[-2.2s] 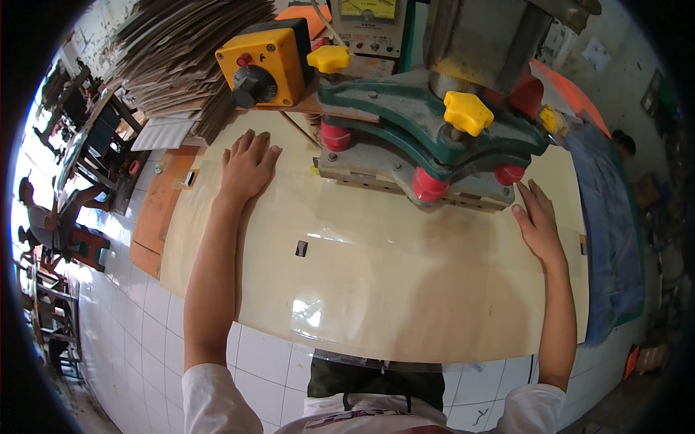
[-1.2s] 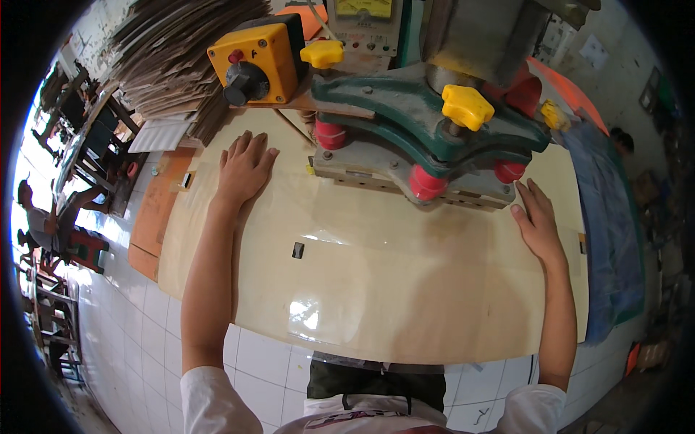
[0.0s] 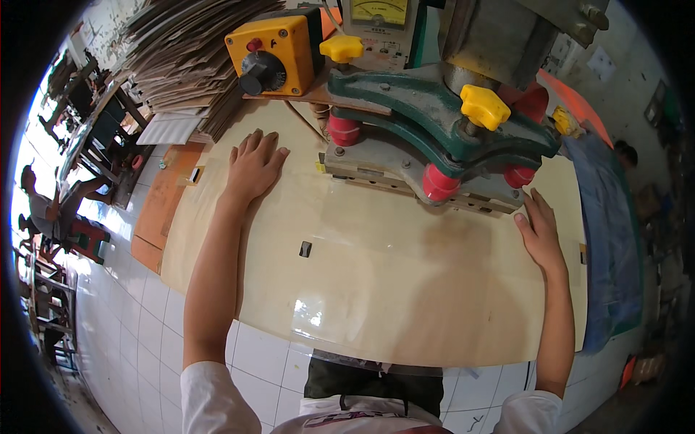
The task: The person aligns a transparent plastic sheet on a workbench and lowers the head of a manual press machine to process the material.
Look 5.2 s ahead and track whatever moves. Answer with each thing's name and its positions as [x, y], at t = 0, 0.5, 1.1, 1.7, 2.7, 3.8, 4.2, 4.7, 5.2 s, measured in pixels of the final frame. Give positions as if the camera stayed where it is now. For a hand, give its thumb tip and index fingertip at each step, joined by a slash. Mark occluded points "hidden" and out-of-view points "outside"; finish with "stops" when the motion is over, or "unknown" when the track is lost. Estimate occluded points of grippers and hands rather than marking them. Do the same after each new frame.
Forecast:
left hand: [283, 151]/[272, 134] [283, 151]/[272, 134] [281, 151]/[271, 135] [281, 152]/[270, 135] [280, 151]/[271, 135] [280, 152]/[271, 136] [281, 150]/[272, 136] [299, 227]/[294, 191] [378, 306]/[366, 255]

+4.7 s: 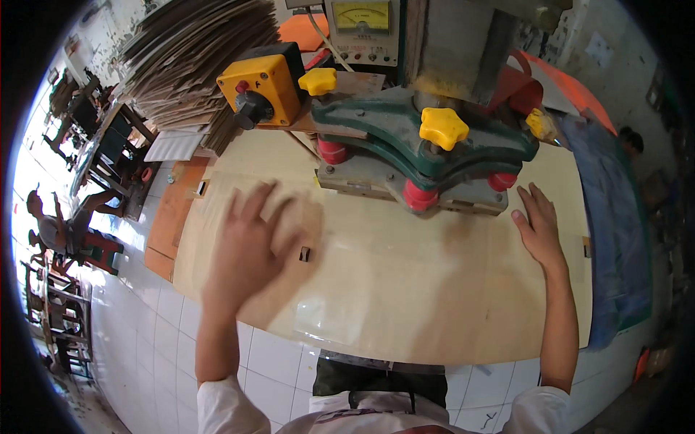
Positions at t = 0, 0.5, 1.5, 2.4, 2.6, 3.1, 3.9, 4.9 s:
transparent plastic sheet: hidden hidden hidden [612, 236] [610, 226] [615, 227] [608, 226] [641, 250]
left hand: [296, 235]/[289, 202] [375, 306]/[362, 258] [332, 303]/[329, 271] [246, 263]/[251, 260] [247, 264]/[253, 259] [250, 262]/[256, 257] [248, 268]/[252, 261] [268, 270]/[273, 266]

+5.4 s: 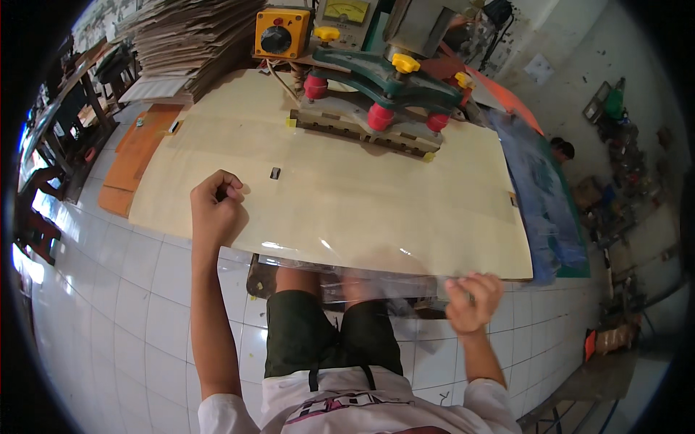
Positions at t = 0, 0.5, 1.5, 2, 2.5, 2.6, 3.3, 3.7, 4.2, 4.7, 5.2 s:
transparent plastic sheet: [353, 233] [338, 227] [350, 214] [347, 213] [345, 217] [343, 216] [343, 218] [343, 219] [343, 219] [345, 220] [347, 225]
left hand: [226, 197]/[234, 190] [222, 205]/[233, 194] [259, 151]/[265, 148] [280, 132]/[281, 129] [279, 138]/[280, 136] [279, 138]/[280, 138] [277, 142]/[284, 140] stops
right hand: [449, 281]/[448, 284] [410, 285]/[406, 278] [394, 286]/[397, 266] [418, 177]/[418, 170] [414, 185]/[415, 175] [414, 185]/[415, 175] [413, 189]/[413, 175] [413, 190]/[413, 174] [409, 195]/[410, 174] [408, 195]/[409, 174] unknown

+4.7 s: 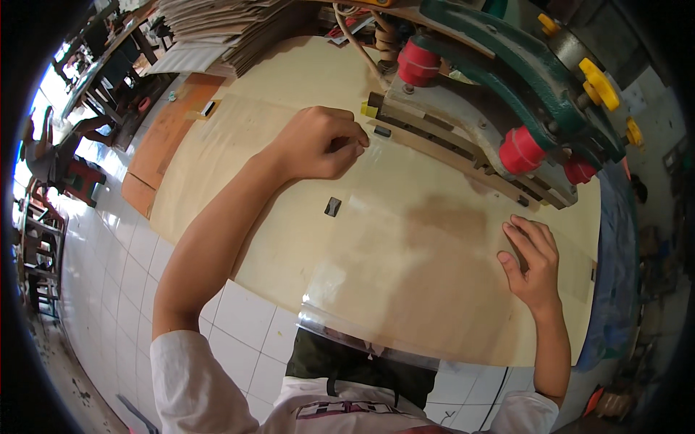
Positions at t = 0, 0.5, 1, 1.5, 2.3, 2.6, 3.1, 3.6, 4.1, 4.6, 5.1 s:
transparent plastic sheet: [419, 265] [419, 264] [420, 265] [411, 256] [407, 257] [409, 261] [515, 244] [638, 276] [616, 246] hidden hidden

